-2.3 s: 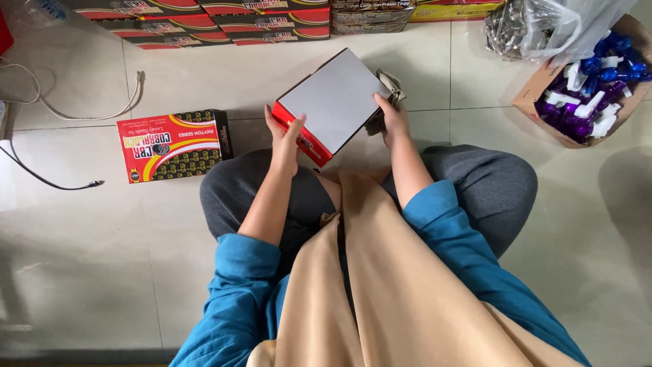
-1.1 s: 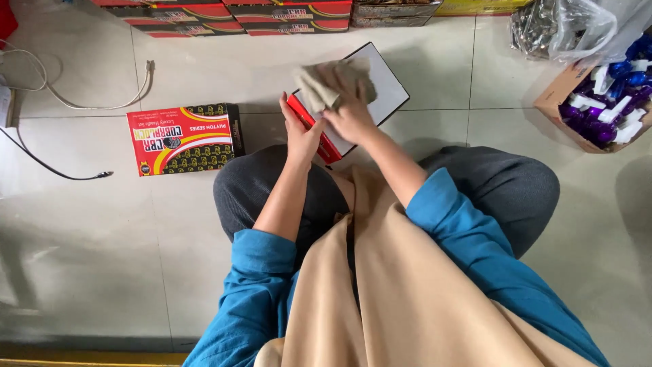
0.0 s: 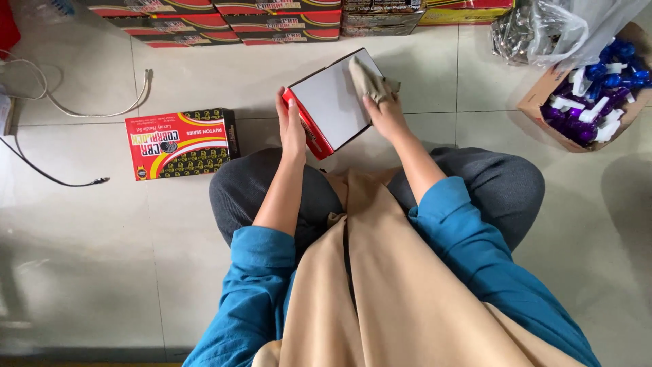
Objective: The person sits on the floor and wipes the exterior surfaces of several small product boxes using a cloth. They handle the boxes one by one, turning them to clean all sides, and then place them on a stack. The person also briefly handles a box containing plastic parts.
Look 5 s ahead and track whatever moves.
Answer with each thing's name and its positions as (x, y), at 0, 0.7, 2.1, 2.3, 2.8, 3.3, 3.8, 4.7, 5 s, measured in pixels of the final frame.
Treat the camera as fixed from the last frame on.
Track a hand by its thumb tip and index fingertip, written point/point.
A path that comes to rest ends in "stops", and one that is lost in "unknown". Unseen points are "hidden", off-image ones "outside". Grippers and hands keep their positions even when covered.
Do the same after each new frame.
red and black Cobralock product box: (334, 103) (337, 102) (339, 100) (341, 100) (342, 102) (325, 94) (352, 154) (225, 206) (145, 128)
beige wiping cloth: (372, 82) (389, 84) (376, 100) (319, 116) (415, 93) (399, 88) stops
left hand: (290, 96)/(279, 86) (291, 93)/(280, 90) (296, 94)/(282, 92) (281, 99)/(288, 93) (321, 113)/(298, 114) (315, 122)/(279, 109) (316, 220)/(336, 209) (191, 227)/(207, 185) (127, 174)/(141, 151)
right hand: (358, 91)/(371, 82) (368, 93)/(382, 99) (356, 109)/(367, 109) (310, 139)/(301, 132) (417, 81)/(421, 91) (394, 98)/(399, 96) (423, 106)/(373, 109) (246, 142)/(203, 124) (222, 72)/(196, 91)

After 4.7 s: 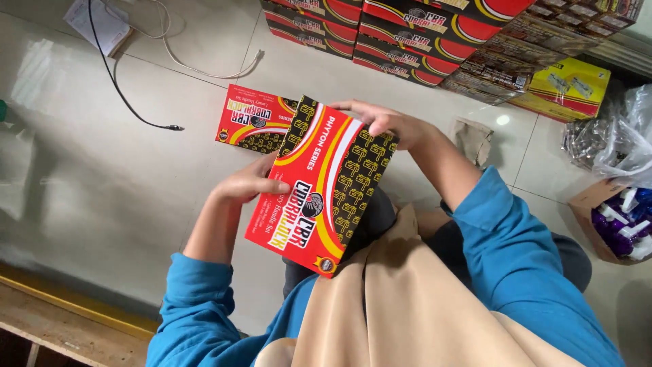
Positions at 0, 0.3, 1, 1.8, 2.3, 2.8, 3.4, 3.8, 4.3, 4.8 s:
red and black Cobralock product box: (322, 186) (280, 95) outside outside hidden hidden hidden hidden hidden hidden
red and black Cobralock product box: (257, 120) (257, 120) (257, 120) (257, 120) (257, 120) (310, 121) (408, 140) (413, 142) stops
beige wiping cloth: (473, 141) (473, 141) (473, 141) (473, 141) (473, 141) (473, 141) (473, 141) (477, 143) (500, 149) (441, 157)
left hand: (292, 192)/(305, 162) (256, 127)/(266, 113) outside outside (242, 83)/(208, 61) (278, 125)/(269, 121) (384, 147)/(361, 126) (387, 144)/(384, 96) (394, 144)/(375, 119) (377, 151)/(369, 125)
right hand: (374, 138)/(329, 111) (365, 75)/(329, 82) outside outside (324, 115)/(330, 112) (336, 136)/(349, 130) (452, 161)/(470, 143) (460, 173)/(469, 152) (504, 164)/(523, 142) (399, 168)/(419, 145)

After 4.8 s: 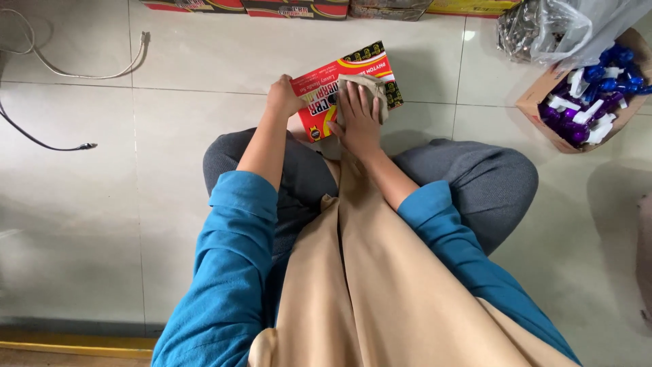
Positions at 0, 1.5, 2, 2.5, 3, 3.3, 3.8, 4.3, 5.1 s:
red and black Cobralock product box: (344, 91) (340, 48) (337, 67) (343, 72) (354, 61) (355, 55) (355, 55) (358, 56) (373, 70)
beige wiping cloth: (363, 96) (332, 69) (330, 106) (372, 106) (326, 96) (323, 95) (324, 89) (395, 67) (384, 119)
left hand: (307, 108)/(291, 83) (292, 76)/(301, 82) (290, 50)/(294, 70) (314, 74)/(307, 64) (300, 78)/(310, 66) (300, 77)/(309, 65) (302, 74)/(310, 64) (304, 73)/(305, 68) (336, 91)/(324, 89)
right hand: (326, 120)/(342, 90) (307, 88)/(309, 60) (324, 128)/(310, 114) (386, 109)/(375, 95) (317, 98)/(324, 68) (324, 81)/(328, 51) (311, 102)/(300, 82) (402, 54)/(409, 50) (361, 97)/(395, 107)

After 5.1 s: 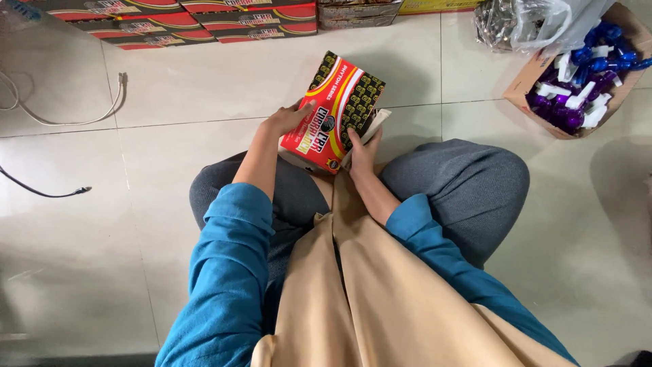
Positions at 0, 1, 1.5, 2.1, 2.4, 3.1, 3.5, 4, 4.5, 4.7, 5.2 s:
red and black Cobralock product box: (332, 113) (335, 101) (340, 112) (350, 111) (352, 109) (350, 113) (352, 106) (350, 111) (352, 114) (336, 105) (315, 109)
beige wiping cloth: (369, 133) (377, 118) (353, 121) (356, 40) (343, 68) (352, 64) (346, 150) (388, 178) (352, 53) (357, 47) (390, 89)
left hand: (318, 108)/(308, 105) (323, 91)/(309, 99) (358, 121)/(328, 84) (358, 134)/(327, 87) (357, 135)/(334, 94) (359, 155)/(327, 104) (317, 141)/(326, 101) (358, 123)/(325, 93) (371, 150)/(329, 100) (342, 148)/(318, 87) (342, 111)/(332, 69)
right hand: (342, 115)/(380, 118) (341, 116)/(369, 106) (343, 134)/(366, 102) (366, 66)/(354, 27) (338, 91)/(333, 61) (335, 82)/(335, 51) (348, 173)/(334, 146) (404, 166)/(396, 169) (340, 72)/(343, 45) (359, 41)/(362, 60) (405, 75)/(395, 82)

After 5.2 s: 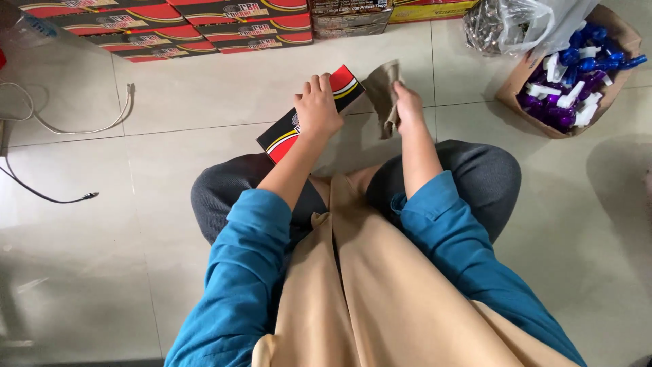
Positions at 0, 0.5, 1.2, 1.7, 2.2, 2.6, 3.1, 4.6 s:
red and black Cobralock product box: (311, 114) (347, 95) (340, 98) (321, 107) (315, 106) (334, 105) (334, 104) (340, 106)
beige wiping cloth: (383, 94) (337, 77) (367, 57) (353, 121) (329, 90) (329, 89) (311, 102) (382, 75)
left hand: (337, 116)/(326, 76) (340, 126)/(312, 99) (330, 132)/(300, 102) (317, 142)/(287, 82) (319, 135)/(293, 91) (308, 142)/(285, 108) (306, 132)/(285, 103) (315, 143)/(281, 115)
right hand: (396, 80)/(387, 88) (327, 100)/(317, 72) (358, 78)/(356, 50) (351, 100)/(350, 107) (328, 100)/(316, 71) (316, 101)/(310, 78) (297, 126)/(288, 101) (386, 93)/(378, 98)

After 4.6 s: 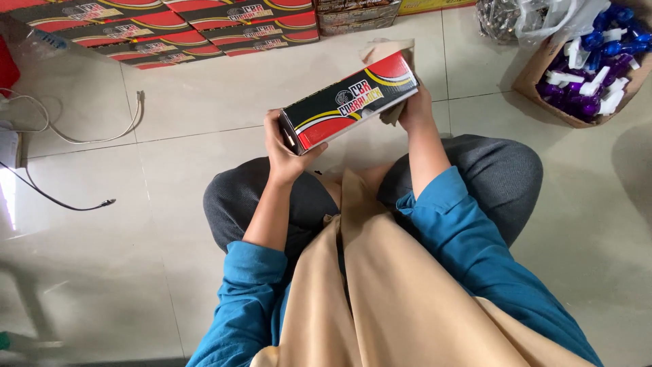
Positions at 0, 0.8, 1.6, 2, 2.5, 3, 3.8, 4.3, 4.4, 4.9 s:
red and black Cobralock product box: (348, 102) (328, 107) (323, 102) (318, 106) (317, 108) (314, 109) (317, 107) (320, 105) (320, 104) (323, 109)
beige wiping cloth: (391, 66) (380, 136) (335, 167) (356, 91) (344, 67) (357, 66) (361, 81) (319, 127) (330, 111) (396, 92)
left hand: (325, 143)/(289, 115) (317, 119)/(285, 114) (307, 106)/(283, 119) (306, 112)/(259, 115) (298, 111)/(265, 110) (296, 113)/(259, 113) (298, 106)/(258, 116) (282, 100)/(259, 117) (280, 98)/(259, 116) (315, 119)/(265, 106)
right hand: (396, 85)/(387, 90) (384, 105)/(381, 111) (332, 158)/(333, 156) (334, 98)/(345, 78) (326, 75)/(328, 49) (345, 70)/(346, 47) (344, 93)/(344, 70) (305, 150)/(298, 133) (316, 130)/(308, 108) (386, 99)/(399, 83)

